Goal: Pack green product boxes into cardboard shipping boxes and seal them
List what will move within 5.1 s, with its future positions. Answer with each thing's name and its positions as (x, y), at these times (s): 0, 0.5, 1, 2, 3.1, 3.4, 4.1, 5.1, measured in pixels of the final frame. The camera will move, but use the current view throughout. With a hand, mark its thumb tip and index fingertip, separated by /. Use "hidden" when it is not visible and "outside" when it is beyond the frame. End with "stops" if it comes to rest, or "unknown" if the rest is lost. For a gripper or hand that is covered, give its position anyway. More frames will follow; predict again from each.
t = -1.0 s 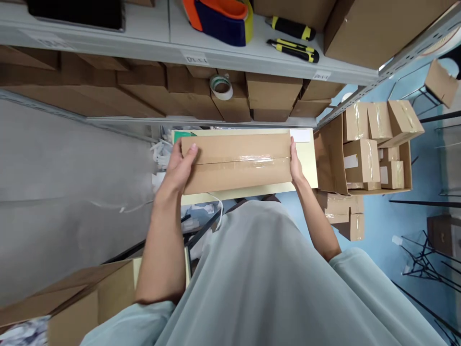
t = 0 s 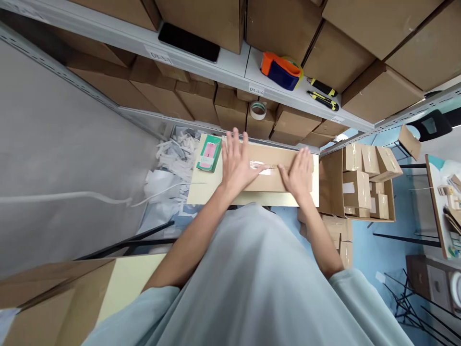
long cardboard shipping box: (269, 168) (269, 171) (264, 156) (259, 168) (267, 163) (269, 163) (253, 203) outside
left hand: (268, 167)/(245, 132) (234, 158)/(229, 155) (219, 156)/(225, 159) (230, 141)/(233, 151) unknown
right hand: (280, 164)/(300, 148) (307, 169)/(306, 167) (301, 182)/(302, 176) (303, 164)/(292, 168) (308, 172)/(311, 182) (315, 170)/(309, 180) (302, 180)/(292, 182) outside

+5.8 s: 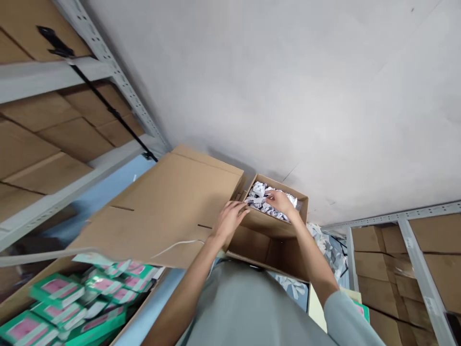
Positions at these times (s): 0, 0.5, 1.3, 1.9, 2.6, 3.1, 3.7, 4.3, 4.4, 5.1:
elongated crumpled white paper: hidden (252, 198) (289, 223) (286, 260) (271, 242) stops
small crumpled paper ball: hidden hidden hidden hidden hidden (290, 198) (281, 240) (264, 252) stops
left hand: (249, 210)/(250, 205) (236, 213)/(245, 205) (251, 210)/(256, 209) (249, 210)/(252, 209) (247, 210)/(252, 208) stops
right hand: (265, 199)/(265, 194) (252, 204)/(253, 201) (302, 237)/(300, 239) (304, 262)/(301, 264) (295, 205)/(297, 201) (288, 200)/(292, 197) (278, 244)/(280, 232) (276, 208)/(276, 200) (271, 205)/(272, 197) (267, 189)/(268, 181)

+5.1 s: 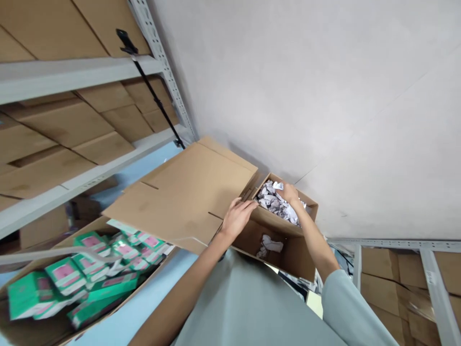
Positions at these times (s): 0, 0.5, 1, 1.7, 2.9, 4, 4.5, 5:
long cardboard shipping box: (274, 245) (269, 239) (274, 244) (263, 245) outside outside stops
green and pink product box: (359, 340) (359, 340) (359, 340) (359, 340) (359, 340) (359, 340) (363, 338) (348, 329)
elongated crumpled white paper: (272, 244) (272, 244) (272, 244) (275, 252) outside outside stops
small crumpled paper ball: (262, 252) (262, 252) (262, 252) (266, 260) outside hidden outside outside
crumpled white paper ball: (278, 185) (285, 238) (251, 237) (251, 244) outside outside stops
left hand: (252, 209)/(260, 207) (255, 209)/(260, 207) (255, 209)/(260, 201) (233, 240)/(234, 222) outside outside outside (354, 344)/(356, 327)
right hand: (278, 190)/(280, 183) (276, 243)/(284, 223) (310, 256)/(316, 254) (313, 296)/(311, 298) unknown

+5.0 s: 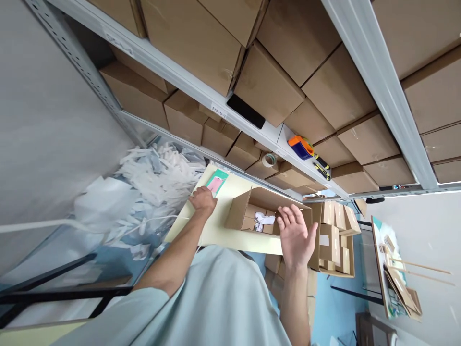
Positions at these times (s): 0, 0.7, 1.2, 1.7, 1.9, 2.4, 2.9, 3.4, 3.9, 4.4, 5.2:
long cardboard shipping box: (265, 213) (265, 213) (265, 213) (265, 213) (265, 213) (278, 222) (282, 224) (282, 235) outside hidden hidden
green and pink product box: (214, 184) (239, 174) (278, 216) (263, 219) (263, 219) (278, 228) (278, 228) (273, 235) (180, 341) outside outside
elongated crumpled white paper: (265, 219) (265, 219) (265, 219) (265, 219) (265, 219) (265, 219) (265, 219) (268, 221) (193, 296) outside hidden
crumpled white paper ball: (242, 220) (242, 220) (242, 220) (242, 220) (242, 220) (242, 220) (242, 220) (240, 228) outside outside outside
left hand: (215, 199)/(206, 188) (249, 202)/(238, 180) (272, 224)/(279, 209) (252, 227)/(260, 214) (252, 228)/(260, 214) (260, 225)/(265, 215) (245, 214)/(236, 202) (239, 235)/(231, 223) outside unknown
right hand: (318, 219)/(292, 206) (322, 217)/(316, 206) (297, 228)/(297, 214) (279, 233)/(276, 220) (277, 233)/(275, 219) (300, 230)/(298, 225) (311, 233)/(307, 240) (313, 239)/(309, 245) (249, 333)/(255, 311) outside unknown

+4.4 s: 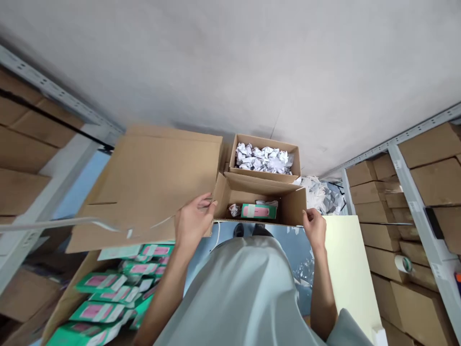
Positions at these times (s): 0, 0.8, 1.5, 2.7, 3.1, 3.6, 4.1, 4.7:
long cardboard shipping box: (259, 201) (255, 188) stops
green and pink product box: (259, 211) (254, 203) stops
elongated crumpled white paper: (267, 203) (267, 187) (267, 187) (267, 187) (267, 187) (267, 187) (267, 187) hidden
wrinkled white paper sheet: hidden hidden (285, 156) (252, 182) (252, 182) (252, 182) (252, 182) hidden
wrinkled white paper sheet: hidden hidden hidden hidden hidden (282, 160) (281, 151) (254, 193)
left hand: (214, 201)/(212, 194) (232, 165)/(228, 155) (233, 166)/(234, 160) (234, 166)/(234, 160) (234, 166)/(232, 160) (232, 166)/(232, 160) (233, 166)/(234, 160) (219, 175)/(213, 161)
right hand: (304, 209)/(304, 216) (301, 167)/(299, 170) (291, 157)/(290, 159) (281, 190)/(278, 191) (281, 160)/(279, 156) (281, 156)/(282, 158) (297, 161)/(295, 164) (276, 205)/(269, 203)

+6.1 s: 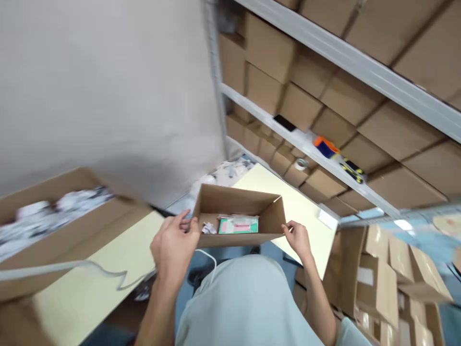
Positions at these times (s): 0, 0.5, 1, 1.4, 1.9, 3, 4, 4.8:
long cardboard shipping box: (238, 216) (306, 210) (296, 194) (288, 190) (288, 191) (289, 194) stops
green and pink product box: (238, 225) (294, 216) (288, 206) (288, 206) (288, 206) hidden hidden hidden
crumpled white paper ball: (209, 228) (290, 200) (283, 187) hidden hidden hidden hidden hidden
left hand: (192, 217)/(191, 210) (282, 194)/(280, 190) (272, 183)/(271, 178) (272, 190)/(276, 191) (280, 191)/(281, 181) (274, 180)/(276, 182) (270, 182)/(270, 176) (271, 184)/(269, 176)
right hand: (284, 224)/(284, 232) (334, 239)/(330, 245) (323, 221)/(321, 228) (305, 210)/(304, 213) (303, 206)/(315, 205) (310, 208)/(308, 209) (310, 210)/(312, 208) (310, 208)/(312, 208)

